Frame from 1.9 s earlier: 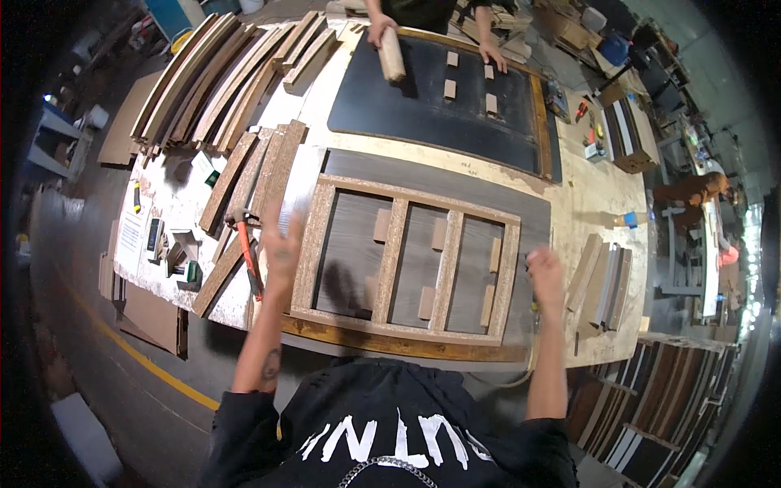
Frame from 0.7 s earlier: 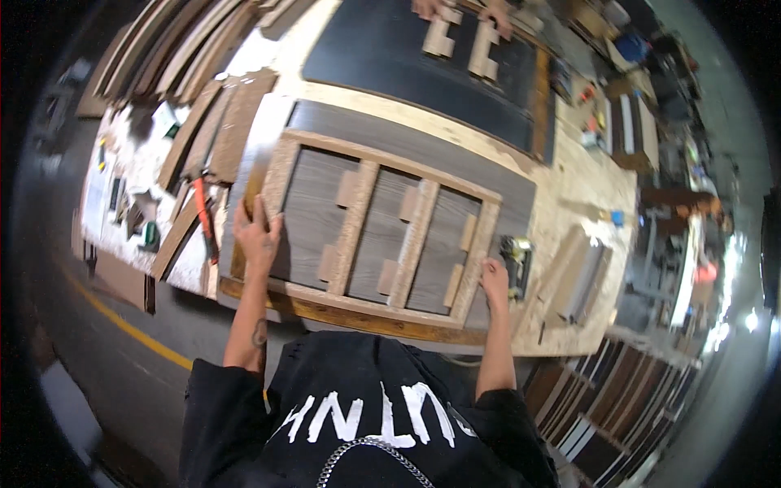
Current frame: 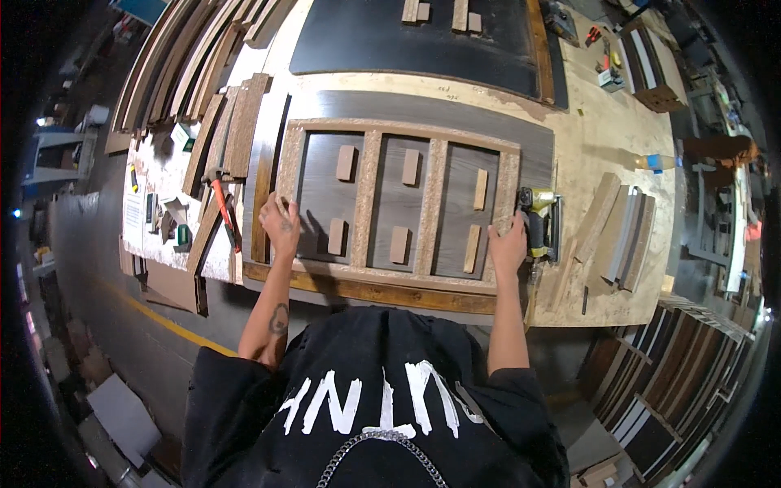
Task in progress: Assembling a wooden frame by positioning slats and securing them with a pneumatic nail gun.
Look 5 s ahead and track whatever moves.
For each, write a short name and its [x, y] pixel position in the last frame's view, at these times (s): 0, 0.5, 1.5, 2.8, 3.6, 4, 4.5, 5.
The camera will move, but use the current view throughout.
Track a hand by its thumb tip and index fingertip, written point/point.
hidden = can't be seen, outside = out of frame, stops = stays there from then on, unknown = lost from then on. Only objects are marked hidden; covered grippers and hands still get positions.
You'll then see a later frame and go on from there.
yellow pneumatic nail gun: [541, 213] [541, 213] [541, 213] [509, 120] [463, 132] [460, 127] [460, 129] [451, 128]
left hand: [291, 203]/[270, 193] [297, 205]/[278, 204] [301, 192]/[264, 182] [272, 152]/[255, 162] [273, 153]/[256, 159] stops
right hand: [488, 226]/[516, 210] [490, 227]/[515, 218] [503, 221]/[515, 212] [519, 149]/[518, 127] [471, 150]/[478, 143] [467, 148]/[472, 139] [468, 148]/[474, 137] [461, 145]/[466, 138]

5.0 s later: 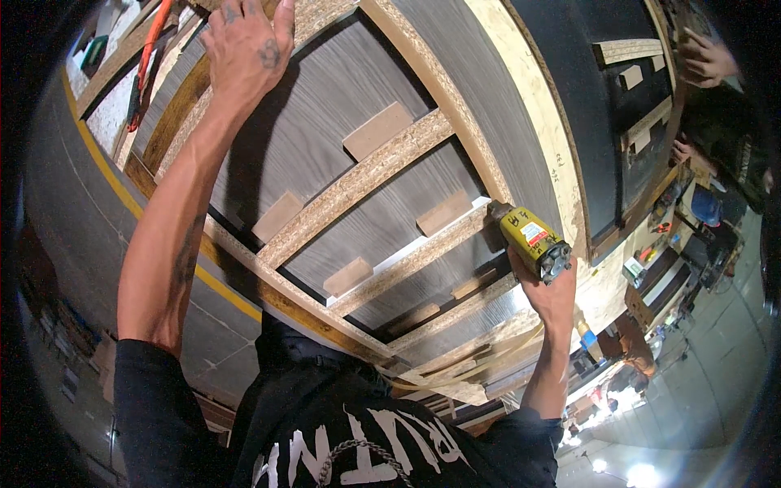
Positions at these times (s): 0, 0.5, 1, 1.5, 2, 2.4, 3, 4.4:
wooden ladder-like frame: [383, 220] [383, 222] [378, 220] [374, 218] [369, 216] [362, 209] [350, 222] [359, 235]
yellow pneumatic nail gun: [531, 240] [526, 241] [511, 174] [508, 174] [508, 164] [500, 149] [497, 153] [344, 306]
left hand: [288, 7]/outside [287, 8]/outside [293, 7]/outside [300, 9]/outside [299, 12]/[266, 1] [300, 11]/[265, 5] [304, 9]/[272, 4] [236, 122]/[193, 78]
right hand: [513, 253]/[522, 243] [511, 258]/[520, 247] [483, 196]/[497, 176] [480, 194]/[497, 177] [481, 184]/[497, 167] [477, 166]/[489, 155] [475, 170]/[497, 156] [338, 334]/[349, 313]

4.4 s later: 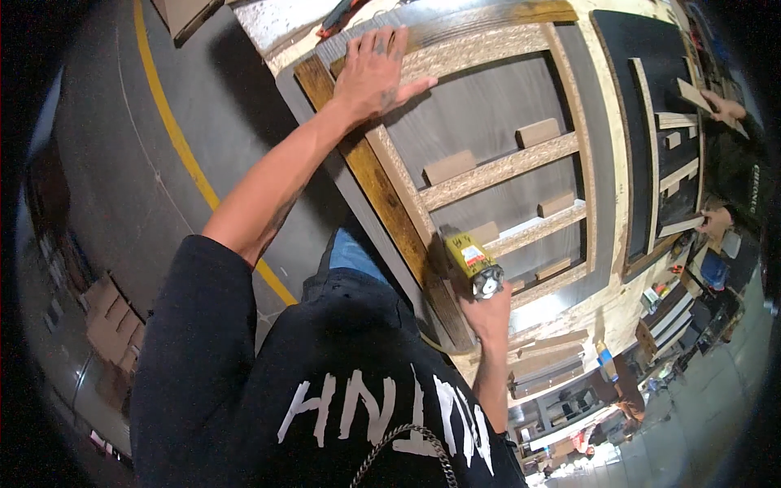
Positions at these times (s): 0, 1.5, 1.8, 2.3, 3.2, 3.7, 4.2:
yellow pneumatic nail gun: [471, 261] [447, 234] [446, 231] [441, 234] [468, 309] [471, 305] [471, 301]
left hand: [432, 84]/[405, 31] [438, 84]/[407, 31] [437, 83]/[406, 31] [439, 86]/[409, 33] [421, 70]/[403, 23] stops
right hand: [456, 286]/[468, 270] [441, 263]/[449, 245] [441, 259]/[449, 243] [437, 261]/[446, 245] [458, 316]/[468, 306] stops

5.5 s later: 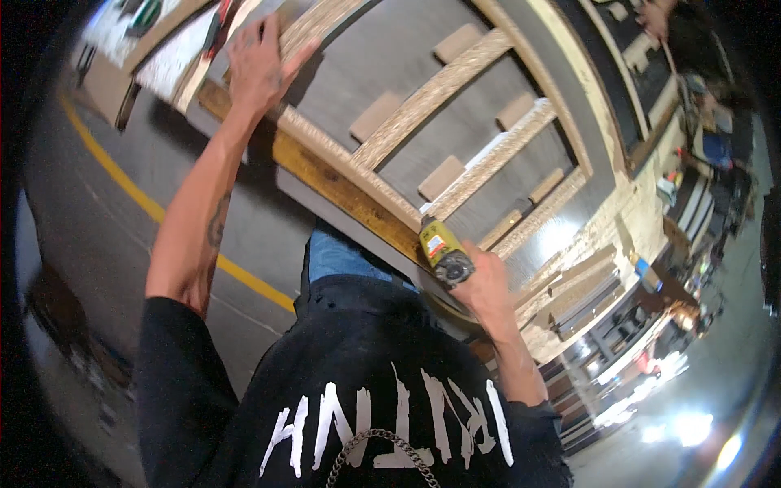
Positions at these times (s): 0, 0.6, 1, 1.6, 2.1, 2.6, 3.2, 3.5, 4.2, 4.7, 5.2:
wooden ladder-like frame: [464, 128] [451, 129] [443, 131] [447, 114] [554, 189] [557, 234] [533, 231] [521, 220] [608, 146] [638, 70] [573, 27]
yellow pneumatic nail gun: [444, 251] [597, 275] [578, 255] [570, 267] stops
left hand: [314, 46]/[275, 13] outside [359, 12]/outside [334, 11]/outside outside outside outside outside unknown
right hand: [442, 272]/[457, 252] [590, 302]/[591, 284] [564, 252]/[574, 252] [520, 196]/[532, 208] [604, 276]/[607, 281] [595, 292]/[585, 306] [607, 315]/[594, 307] [608, 319]/[598, 309] [658, 356]/[652, 320] [711, 366]/[711, 349] [708, 338]/[711, 319]

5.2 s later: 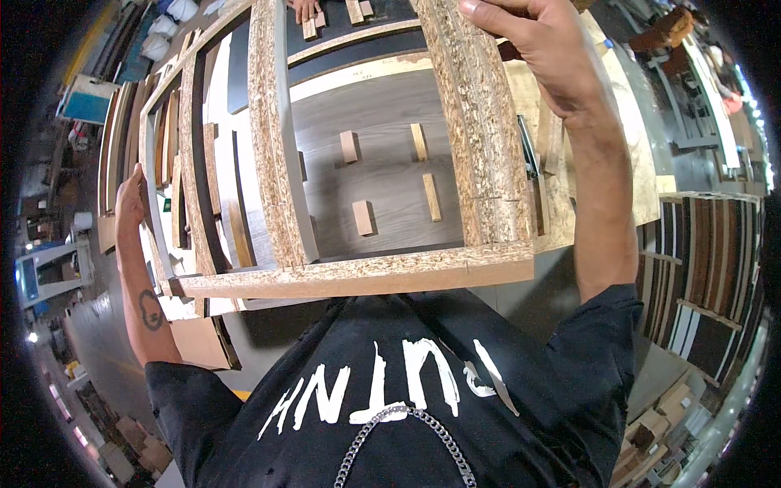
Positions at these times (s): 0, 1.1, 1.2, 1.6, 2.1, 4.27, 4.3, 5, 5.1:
wooden ladder-like frame: [242, 152] [347, 187] [344, 189] [346, 191] [351, 193] [326, 164] [327, 160] [365, 178] [364, 180]
yellow pneumatic nail gun: [528, 149] [502, 126] [501, 126] [518, 178] [483, 237] [516, 158] stops
left hand: [136, 163]/[146, 171] [256, 209]/[230, 204] [257, 214]/[229, 208] [254, 217]/[233, 209] [256, 216]/[235, 208] [171, 210]/[172, 187] [177, 213]/[181, 189] [273, 204]/[250, 205] [276, 207]/[247, 201]
right hand: [473, 12]/[462, 7] [493, 145]/[515, 126] [495, 147]/[518, 129] [504, 191]/[517, 191] [489, 244]/[485, 233] [585, 141]/[532, 113] [578, 134]/[526, 111] [458, 150]/[470, 137] [456, 153]/[475, 139]

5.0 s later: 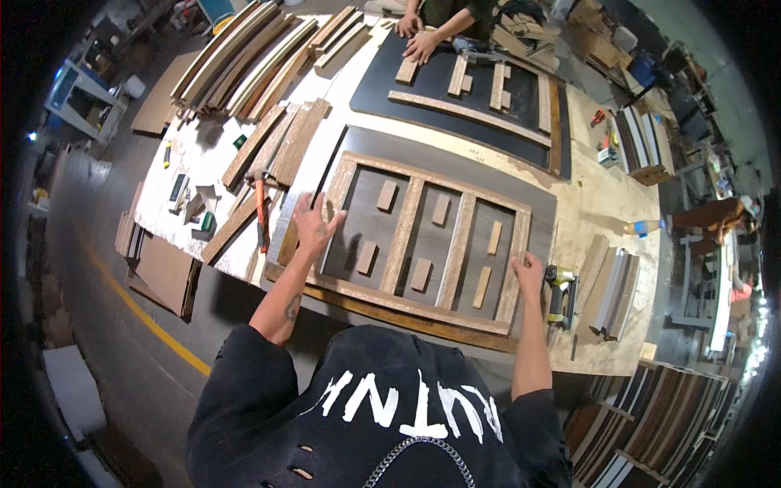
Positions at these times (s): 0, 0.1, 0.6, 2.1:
left hand: [343, 215]/[320, 201] [343, 219]/[320, 196] [335, 215]/[323, 194] [339, 201]/[319, 183]
right hand: [510, 259]/[522, 252] [507, 261]/[524, 256] [499, 263]/[514, 265] [494, 282]/[512, 285]

